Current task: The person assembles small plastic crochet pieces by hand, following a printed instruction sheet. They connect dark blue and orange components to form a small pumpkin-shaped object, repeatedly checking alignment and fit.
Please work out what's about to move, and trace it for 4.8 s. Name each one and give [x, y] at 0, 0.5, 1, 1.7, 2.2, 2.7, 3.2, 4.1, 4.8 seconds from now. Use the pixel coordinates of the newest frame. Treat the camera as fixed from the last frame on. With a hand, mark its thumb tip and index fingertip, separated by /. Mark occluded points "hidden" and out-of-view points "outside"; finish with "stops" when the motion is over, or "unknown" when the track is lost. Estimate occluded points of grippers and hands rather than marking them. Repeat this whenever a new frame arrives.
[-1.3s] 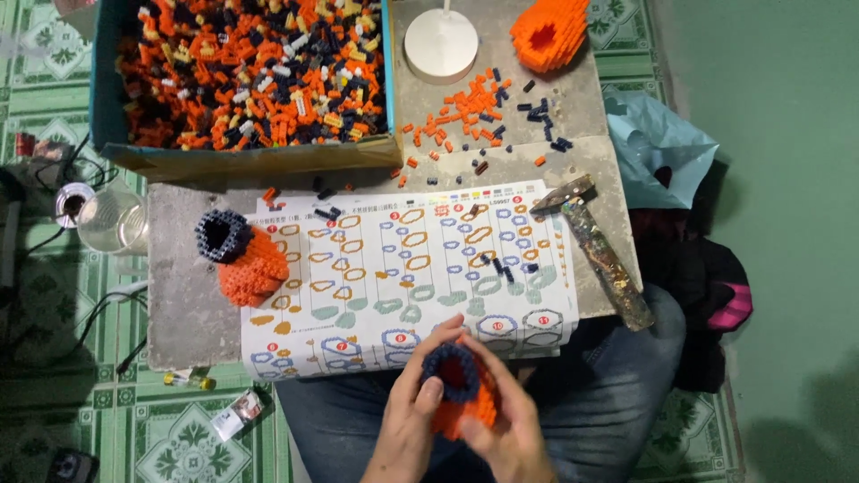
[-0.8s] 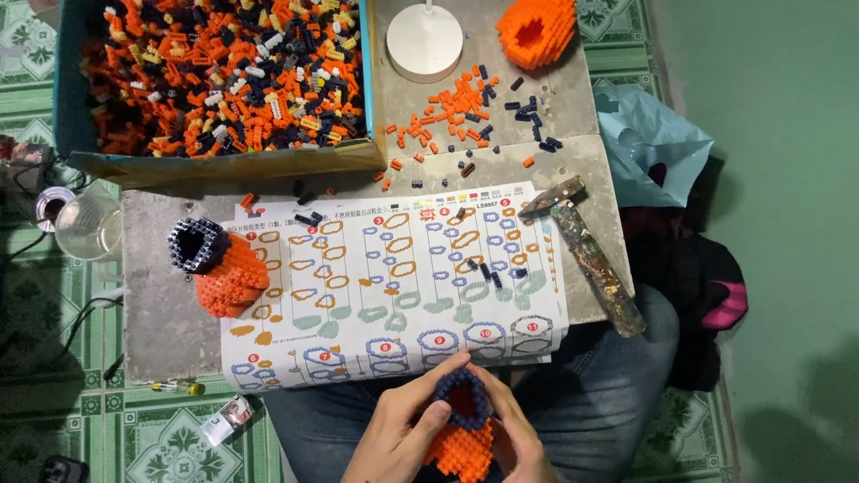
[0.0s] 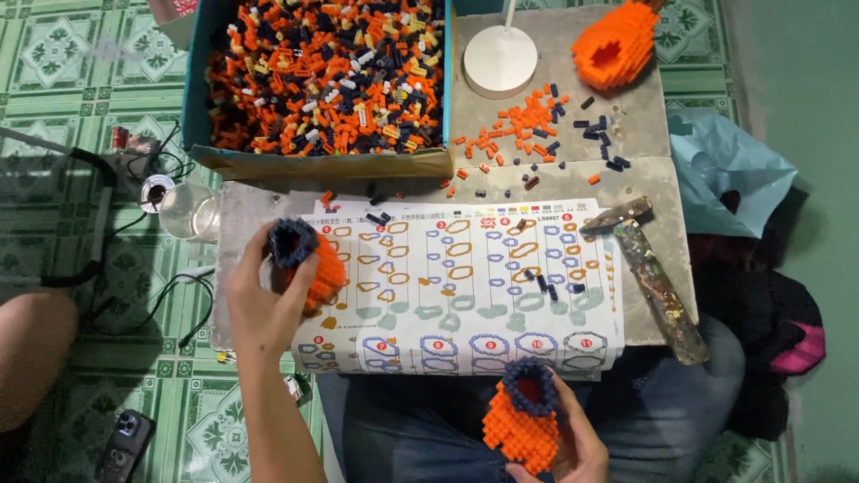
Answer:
orange and navy block assembly: [523, 416] [550, 420] [539, 434] [529, 429] [520, 426] [516, 426] [508, 421] [492, 405] [527, 417]
orange and navy block assembly: [306, 263] [435, 380] [442, 382] [433, 334] [430, 337] [430, 338] [430, 342] [424, 344] [422, 343]
left hand: [312, 267]/[280, 230] [438, 403]/[462, 339] [445, 408]/[474, 349] [436, 364]/[461, 308] [432, 363]/[459, 312] [435, 363]/[456, 312] [433, 368]/[456, 314] [430, 363]/[452, 311] [426, 356]/[442, 309]
right hand: [508, 467]/[545, 374] [538, 458]/[562, 372] [550, 441]/[547, 383] [545, 427]/[536, 384] [539, 424]/[529, 380] [524, 431]/[527, 380] [491, 459]/[521, 375] [485, 456]/[506, 363] [600, 446]/[514, 393]

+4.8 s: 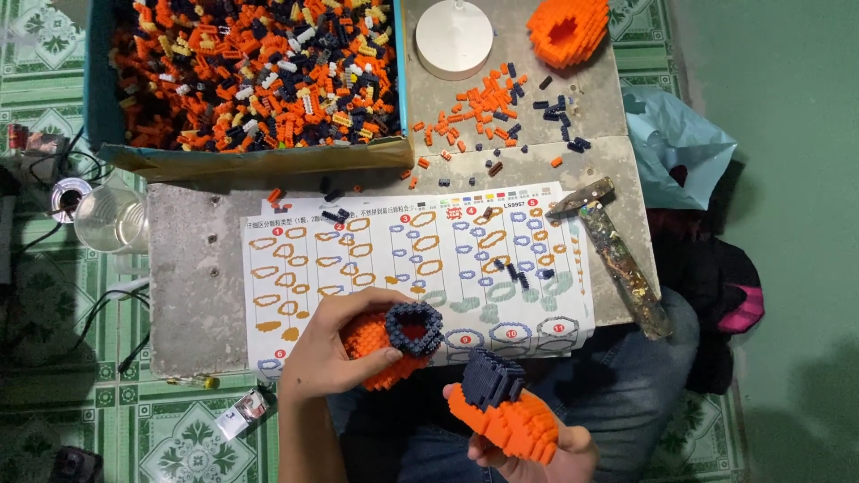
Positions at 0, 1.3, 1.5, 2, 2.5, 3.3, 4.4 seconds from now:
orange and navy block assembly: [502, 407] [432, 313] stops
orange and navy block assembly: [391, 343] [264, 280] stops
left hand: [395, 360]/[409, 308] [267, 292]/[219, 258] [318, 307]/[308, 285] [419, 274]/[418, 279] [418, 276]/[416, 285] [420, 277]/[418, 287] [416, 272]/[419, 279]
right hand: [573, 428]/[487, 383] [425, 356]/[459, 278] [428, 357]/[455, 283] [430, 360]/[458, 286] [432, 361]/[461, 284] [430, 364]/[459, 282] [433, 369]/[455, 287]

